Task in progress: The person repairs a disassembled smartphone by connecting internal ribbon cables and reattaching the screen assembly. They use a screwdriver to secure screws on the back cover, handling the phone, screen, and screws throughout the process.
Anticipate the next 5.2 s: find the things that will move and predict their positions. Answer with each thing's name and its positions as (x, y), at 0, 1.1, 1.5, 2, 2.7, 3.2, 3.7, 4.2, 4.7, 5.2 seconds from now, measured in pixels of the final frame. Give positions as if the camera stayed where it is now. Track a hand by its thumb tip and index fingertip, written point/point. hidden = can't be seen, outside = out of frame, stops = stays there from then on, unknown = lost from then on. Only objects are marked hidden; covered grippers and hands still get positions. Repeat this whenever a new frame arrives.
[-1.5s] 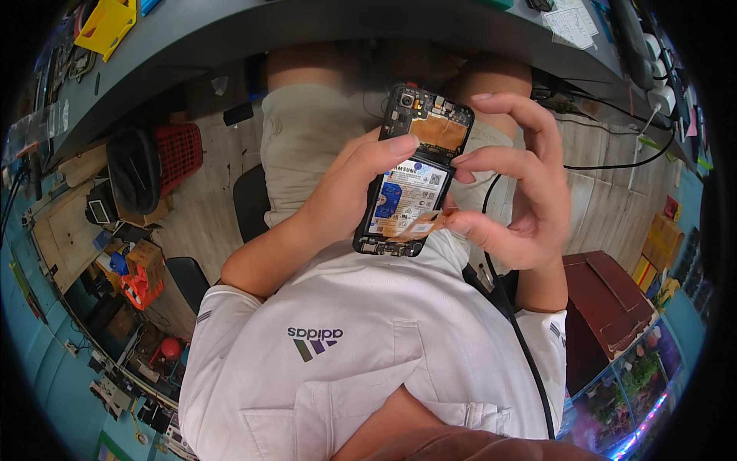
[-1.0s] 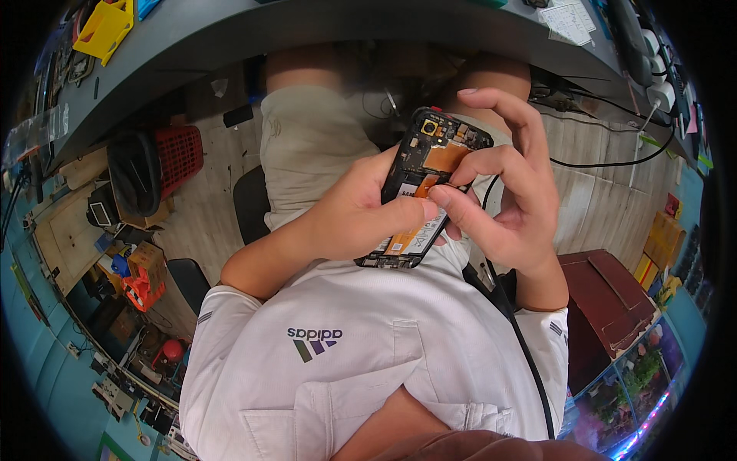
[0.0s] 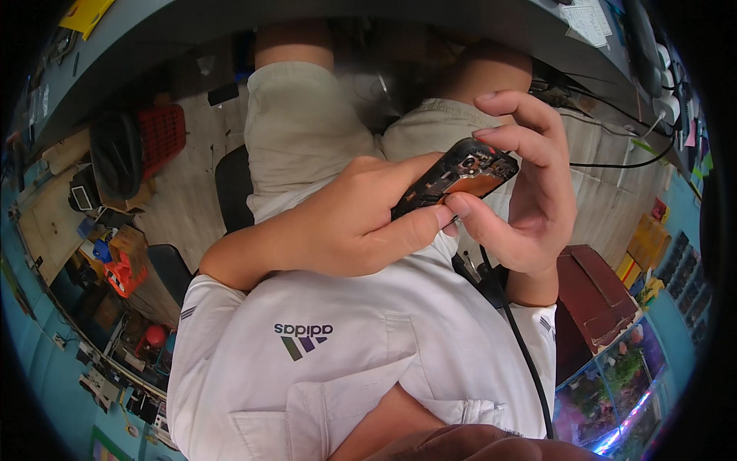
opened black smartphone with exposed battery: (449, 188) (448, 193) (444, 189) (445, 188) (435, 187) (430, 183) (426, 179) (429, 180) (435, 187) (443, 185)
left hand: (441, 217)/(470, 174) (433, 225)/(465, 185) (431, 222)/(462, 184) (427, 219)/(455, 183) (429, 210)/(447, 202) (434, 194)/(458, 169) (425, 188)/(454, 151) (429, 190)/(459, 152) (425, 202)/(453, 162) (440, 206)/(467, 164)
right hand: (458, 199)/(483, 136) (445, 199)/(479, 146) (447, 204)/(475, 131) (463, 202)/(482, 129) (455, 197)/(474, 128) (463, 192)/(476, 111) (464, 186)/(482, 114) (462, 180)/(485, 126) (466, 187)/(496, 135) (473, 185)/(503, 135)

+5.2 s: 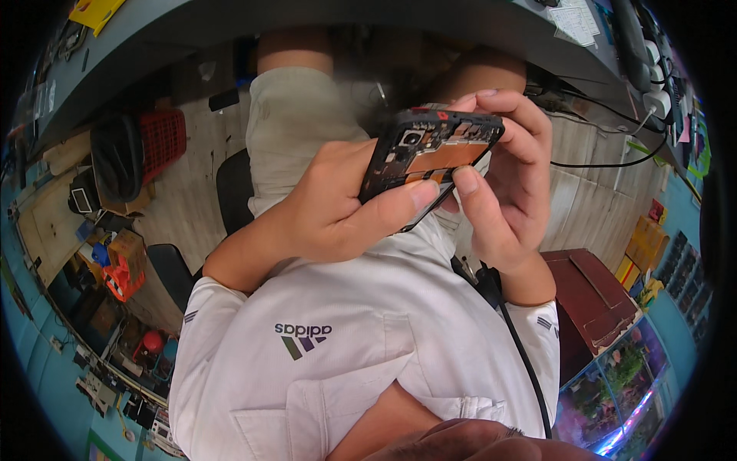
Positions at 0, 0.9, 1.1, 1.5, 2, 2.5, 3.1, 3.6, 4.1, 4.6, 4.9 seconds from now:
opened black smartphone with exposed battery: (426, 171) (361, 114) (363, 114) (367, 122) (372, 123) (378, 129) (376, 126) (369, 124) (405, 148) (433, 169) (433, 169)
left hand: (423, 190)/(449, 150) (327, 51)/(417, 56) (329, 51)/(418, 53) (338, 70)/(411, 56) (346, 79)/(415, 68) (354, 91)/(416, 77) (353, 82)/(424, 75) (366, 110)/(420, 82) (415, 141)/(443, 114) (439, 174)/(454, 163) (435, 172)/(450, 163)
right hand: (456, 171)/(480, 119) (401, 209)/(405, 205) (407, 210)/(413, 206) (415, 207)/(418, 209) (421, 217)/(427, 195) (420, 226)/(430, 205) (416, 213)/(430, 204) (409, 254)/(440, 169) (440, 166)/(480, 91) (465, 153)/(464, 129) (465, 150)/(463, 129)

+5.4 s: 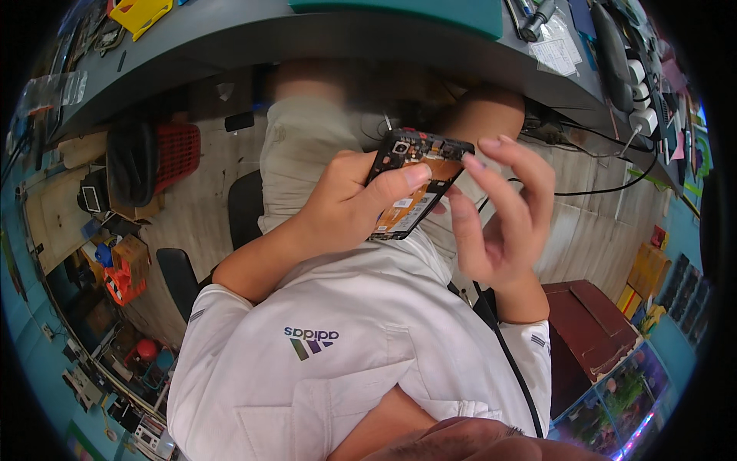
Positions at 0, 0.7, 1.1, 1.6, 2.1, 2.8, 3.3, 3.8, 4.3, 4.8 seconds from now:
opened black smartphone with exposed battery: (412, 184) (429, 135) (440, 165) (457, 171) (461, 168) (474, 162) (465, 165) (466, 165) (454, 170) (462, 164)
left hand: (417, 170)/(440, 165) (425, 178)/(417, 105) (408, 168)/(424, 101) (397, 176)/(425, 128) (408, 202)/(433, 155) (424, 210)/(444, 174) (423, 167)/(419, 209) (417, 178)/(423, 197) (424, 177)/(407, 211) (409, 191)/(403, 202)
right hand: (454, 195)/(465, 160) (399, 220)/(434, 141) (469, 158)/(464, 134) (490, 147)/(479, 129) (500, 140)/(488, 121) (517, 144)/(509, 118) (509, 141)/(499, 120) (506, 139)/(497, 121) (491, 141)/(480, 126) (503, 138)/(495, 122)

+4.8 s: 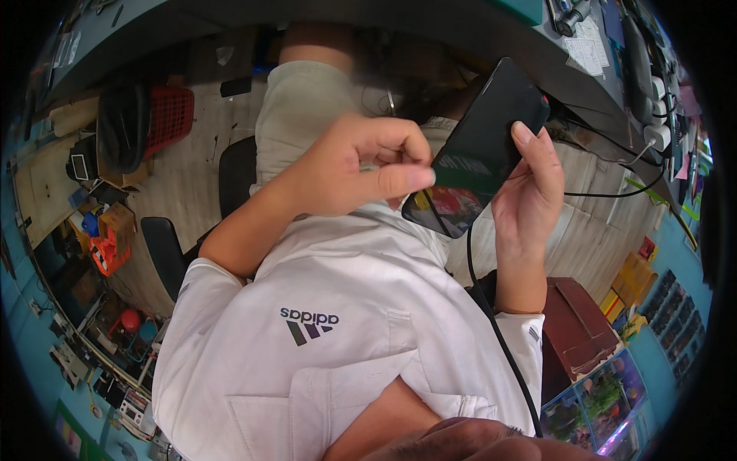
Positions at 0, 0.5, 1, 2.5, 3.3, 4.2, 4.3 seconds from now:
opened black smartphone with exposed battery: (479, 148) (476, 146) (476, 149) (460, 171) (447, 156) (295, 77) (307, 70)
left hand: (421, 169)/(413, 181) (424, 162)/(411, 178) (425, 170)/(401, 186) (439, 138)/(450, 103) (457, 197)/(458, 164) unknown
right hand: (522, 127)/(515, 110) (519, 126)/(511, 107) (513, 131)/(505, 111) (462, 182)/(474, 146) (461, 249)/(486, 124) (383, 204)/(294, 29) (389, 200)/(304, 20)

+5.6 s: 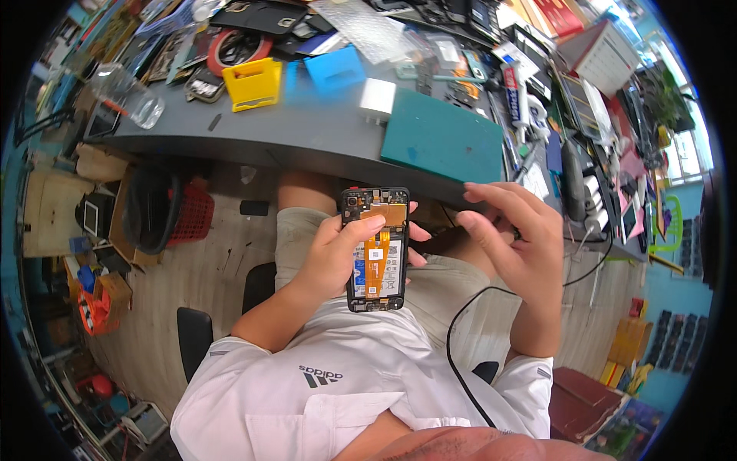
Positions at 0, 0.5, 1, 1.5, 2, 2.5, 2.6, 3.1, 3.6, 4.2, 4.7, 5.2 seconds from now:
opened black smartphone with exposed battery: (375, 248) (413, 202) (449, 163) (445, 146) (443, 148) (453, 137) stops
dark phone screen panel with orange flex cable: hidden hidden outside outside outside outside outside outside outside outside outside (422, 50)
left hand: (377, 214)/(407, 203) (416, 156)/(445, 150) (424, 124)/(435, 127) (414, 210)/(450, 164) (404, 203)/(443, 168) (427, 200)/(446, 154) (429, 198)/(446, 153) (430, 200)/(449, 158) (431, 197)/(448, 155) (423, 188)/(440, 149) stops
right hand: (466, 219)/(477, 187) (477, 230)/(485, 202) (469, 198)/(458, 188) (459, 176)/(456, 172) (467, 199)/(479, 188) (457, 162)/(486, 125) (462, 173)/(490, 135) (477, 179)/(494, 147) (493, 45)/(494, 60) outside (450, 9)/(459, 20) (454, 71)/(459, 82)

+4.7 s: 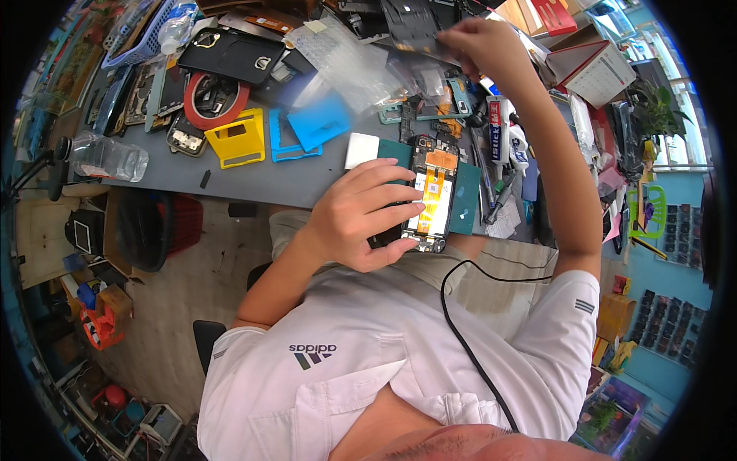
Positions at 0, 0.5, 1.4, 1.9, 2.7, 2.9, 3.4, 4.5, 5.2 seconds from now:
opened black smartphone with exposed battery: (431, 194) (431, 194) (431, 194) (431, 197) (430, 198) (429, 197) (429, 198) (435, 195) (441, 243)
dark phone screen panel with orange flex cable: (411, 24) (408, 86) (399, 91) stops
small black motherboard cover: hidden (400, 59) (391, 61) (431, 60) (437, 155) (435, 153) (436, 153) (446, 155) (466, 212)
left hand: (405, 239)/(420, 208) (404, 237)/(419, 208) (404, 234)/(419, 206) (404, 222)/(416, 198) (400, 186)/(411, 167) (402, 183)/(410, 163) (406, 187)/(419, 164) (405, 180)/(415, 148) (440, 218)/(450, 211)
right hand: (441, 36)/(449, 45) (440, 108)/(444, 114) (394, 78)/(414, 56) (442, 61)/(435, 43) (450, 157)/(450, 141) (449, 154)/(451, 137) (445, 157)/(449, 138) (457, 158)/(461, 142) (474, 225)/(483, 196)

